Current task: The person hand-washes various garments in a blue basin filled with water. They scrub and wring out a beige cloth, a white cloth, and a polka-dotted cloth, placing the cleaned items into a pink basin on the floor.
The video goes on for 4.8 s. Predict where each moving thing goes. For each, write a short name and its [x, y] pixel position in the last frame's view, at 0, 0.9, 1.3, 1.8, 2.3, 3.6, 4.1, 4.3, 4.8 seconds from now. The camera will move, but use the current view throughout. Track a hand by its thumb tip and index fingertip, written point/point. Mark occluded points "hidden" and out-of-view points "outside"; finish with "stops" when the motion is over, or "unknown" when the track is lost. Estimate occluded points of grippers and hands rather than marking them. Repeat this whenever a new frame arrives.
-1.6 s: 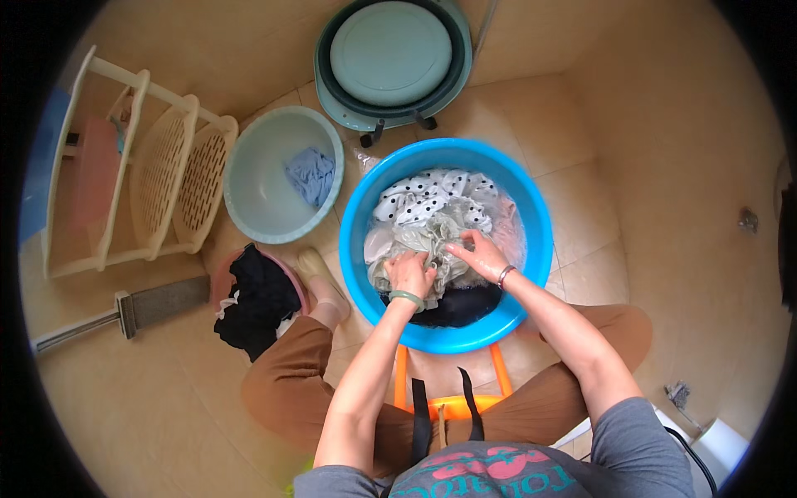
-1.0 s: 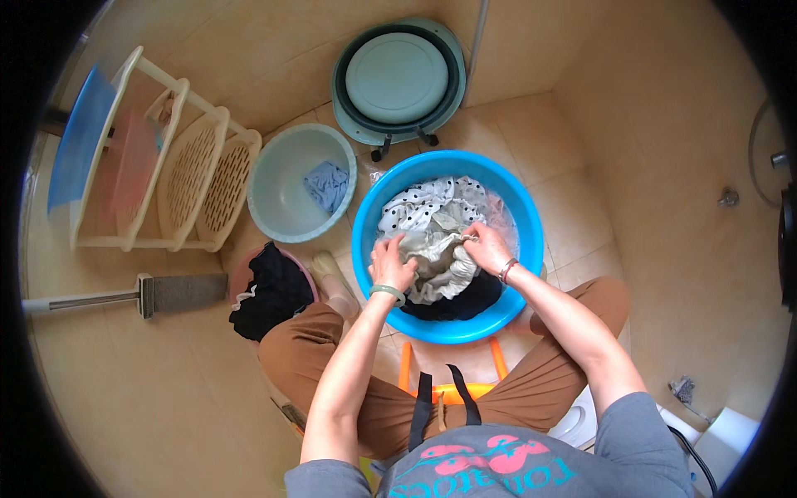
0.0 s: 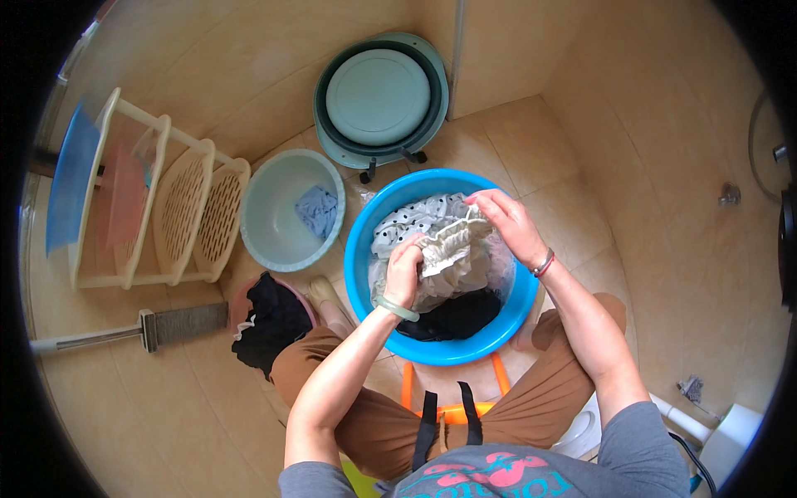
light beige garment: [452, 259] [442, 251] [445, 255] [450, 255] [450, 253] [451, 272] [463, 271] [455, 266] [457, 256]
left hand: [420, 252]/[431, 239] [406, 243]/[407, 235] [412, 237]/[414, 237] [412, 230]/[424, 247] [407, 234]/[418, 240] [437, 250]/[445, 247] [440, 278]/[434, 262] [428, 249]/[431, 244] [391, 259]/[407, 229]
right hand: [479, 209]/[471, 202] [404, 273]/[399, 262] [399, 271]/[398, 263] [401, 261]/[401, 257] [401, 264]/[399, 260] [444, 249]/[460, 258] [493, 266]/[515, 258] [487, 253]/[502, 237] [524, 219]/[534, 220]

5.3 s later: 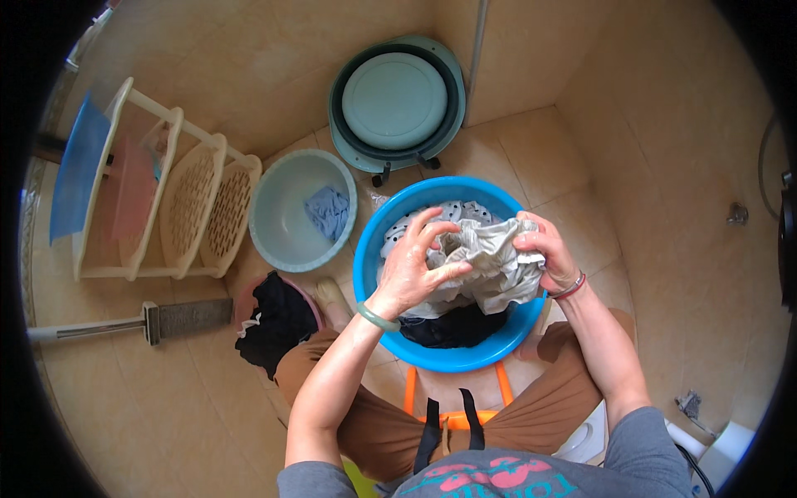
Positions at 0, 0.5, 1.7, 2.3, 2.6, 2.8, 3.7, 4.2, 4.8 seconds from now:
light beige garment: [483, 264] [474, 257] [463, 270] [468, 269] [463, 265] [464, 266] [450, 283] [462, 266] [448, 258]
left hand: [465, 272]/[454, 225] [437, 236]/[436, 242] [414, 235]/[427, 253] [420, 245]/[427, 239] [426, 245]/[433, 239] [414, 249]/[425, 242] [400, 218]/[434, 246] [452, 271]/[438, 239] [392, 207]/[413, 226]
right hand: [517, 238]/[528, 237] [506, 226]/[511, 222] [415, 276]/[420, 271] [421, 267]/[423, 265] [424, 254]/[427, 253] [419, 256]/[421, 257] [448, 259]/[450, 213] [474, 250]/[477, 235] [426, 300]/[421, 283]

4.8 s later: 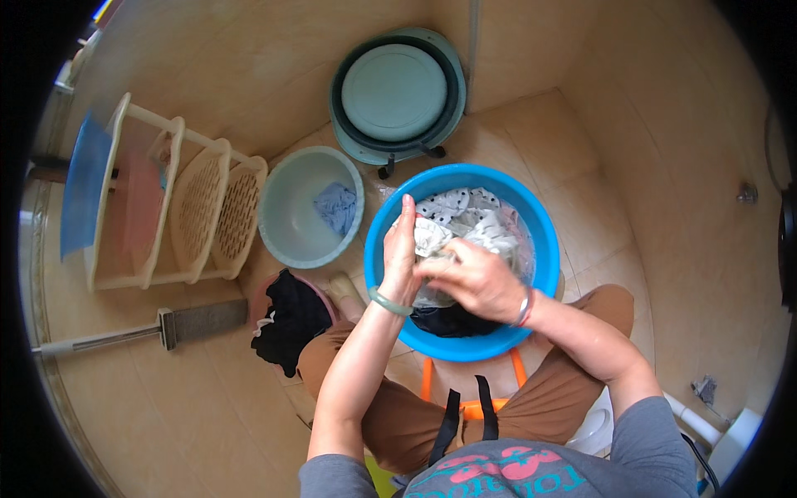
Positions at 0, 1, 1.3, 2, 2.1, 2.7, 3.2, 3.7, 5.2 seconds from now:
light beige garment: [458, 244] [471, 253] [458, 263] [471, 255] [483, 251] [466, 264] [463, 265] [461, 265] [450, 266]
left hand: [400, 196]/[423, 214] [431, 232]/[442, 231] [442, 236]/[456, 241] [419, 229]/[432, 235] [421, 234]/[438, 233] [446, 233]/[462, 239] [446, 233]/[460, 239] [440, 233]/[454, 237] [447, 316]/[469, 300]
right hand: [437, 287]/[432, 270] [421, 265]/[426, 266] [452, 212]/[457, 221] [420, 266]/[422, 265] [434, 240]/[436, 239] [457, 210]/[459, 221] [455, 214]/[457, 217] [451, 215]/[457, 222] [495, 241]/[465, 199]

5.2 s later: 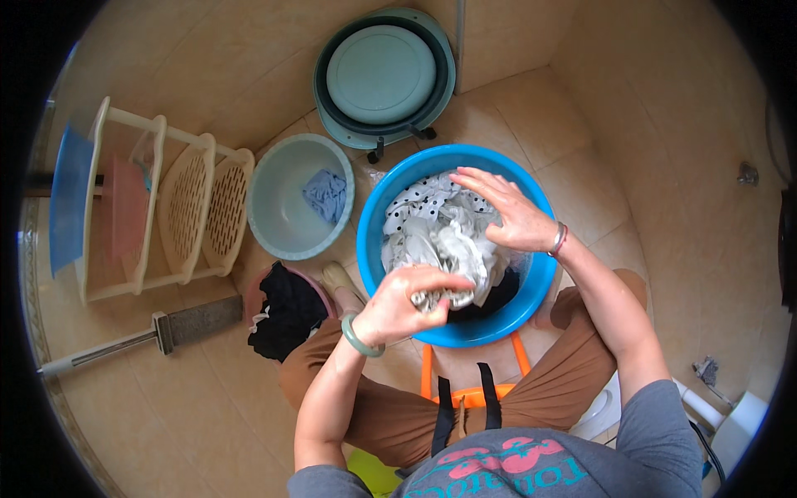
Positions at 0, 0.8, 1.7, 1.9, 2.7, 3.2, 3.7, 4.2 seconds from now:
light beige garment: [446, 251] [433, 231] [443, 237] [436, 240] [427, 405] [521, 277] [370, 349] [427, 225]
left hand: [445, 305]/[468, 288] [377, 234]/[375, 204] [448, 242]/[416, 184] [465, 247]/[415, 171] [274, 484]/[190, 54] [153, 393]/[314, 102] [242, 321]/[309, 147] [362, 217]/[448, 193]
right hand: [493, 223]/[459, 180] [470, 220]/[488, 191] [465, 269]/[453, 186] [445, 298]/[438, 182] unknown

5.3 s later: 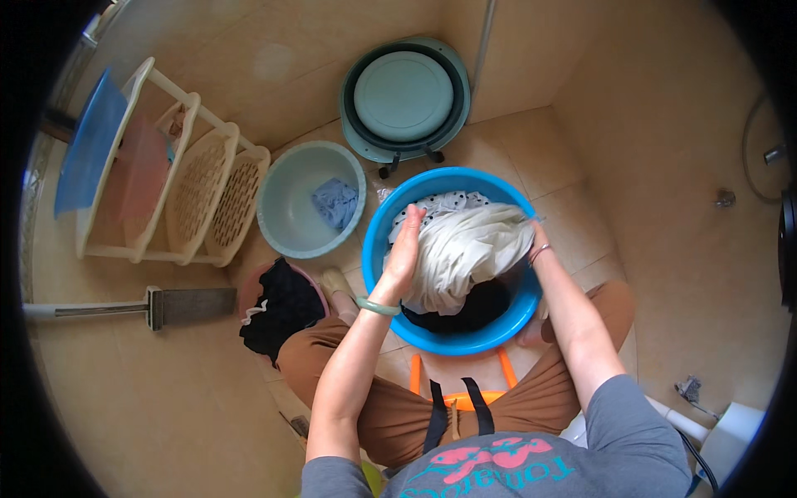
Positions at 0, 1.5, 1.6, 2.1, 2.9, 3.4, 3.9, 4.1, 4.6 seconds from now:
light beige garment: [458, 253] [460, 237] [455, 237] [463, 206] [422, 208] [472, 234] [445, 262] [441, 266] [447, 259]
left hand: [401, 215]/[416, 218] [432, 171]/[448, 148] [431, 172]/[438, 155] [480, 258]/[424, 180] [439, 218]/[436, 195] [486, 258]/[485, 223] [484, 265]/[466, 244] [482, 263]/[458, 245] [468, 239]/[447, 215]
right hand: [514, 216]/[499, 220] [463, 242]/[459, 216] [463, 240]/[459, 214] [480, 189]/[485, 169] [459, 261]/[458, 204] [508, 203]/[478, 151] [454, 199]/[472, 183] [452, 200]/[472, 185] [451, 206]/[447, 172]

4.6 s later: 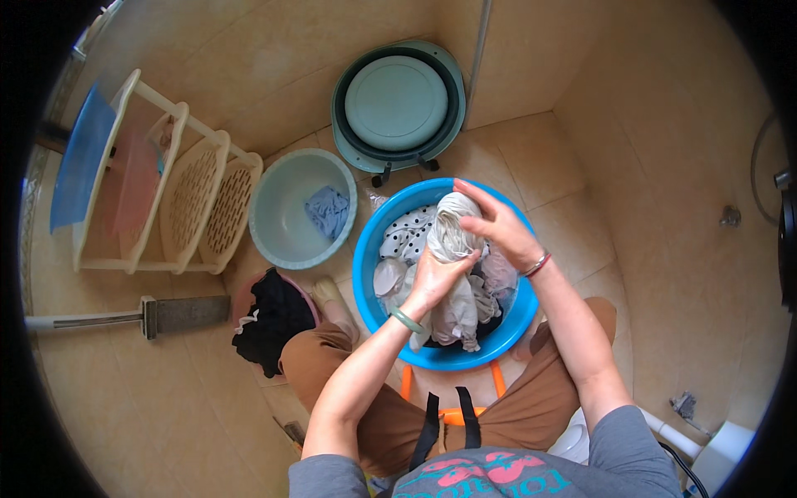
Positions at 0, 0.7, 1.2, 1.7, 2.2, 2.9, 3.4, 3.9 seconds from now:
light beige garment: [452, 274] [467, 275] [426, 281] [418, 278] [433, 264] [461, 290] [461, 288] [449, 322]
left hand: [476, 254]/[456, 225] [486, 287]/[488, 238] [486, 277]/[469, 261] [479, 270]/[465, 264] [457, 294]/[434, 280] [420, 303]/[452, 295] [469, 308]/[464, 295] [433, 284]/[438, 278]
right hand: [458, 222]/[458, 182] [480, 249]/[472, 217] [445, 230]/[446, 224] [446, 220]/[453, 223] [478, 225]/[472, 234] [484, 288]/[445, 296] [456, 267]/[457, 267] [456, 301]/[469, 304]

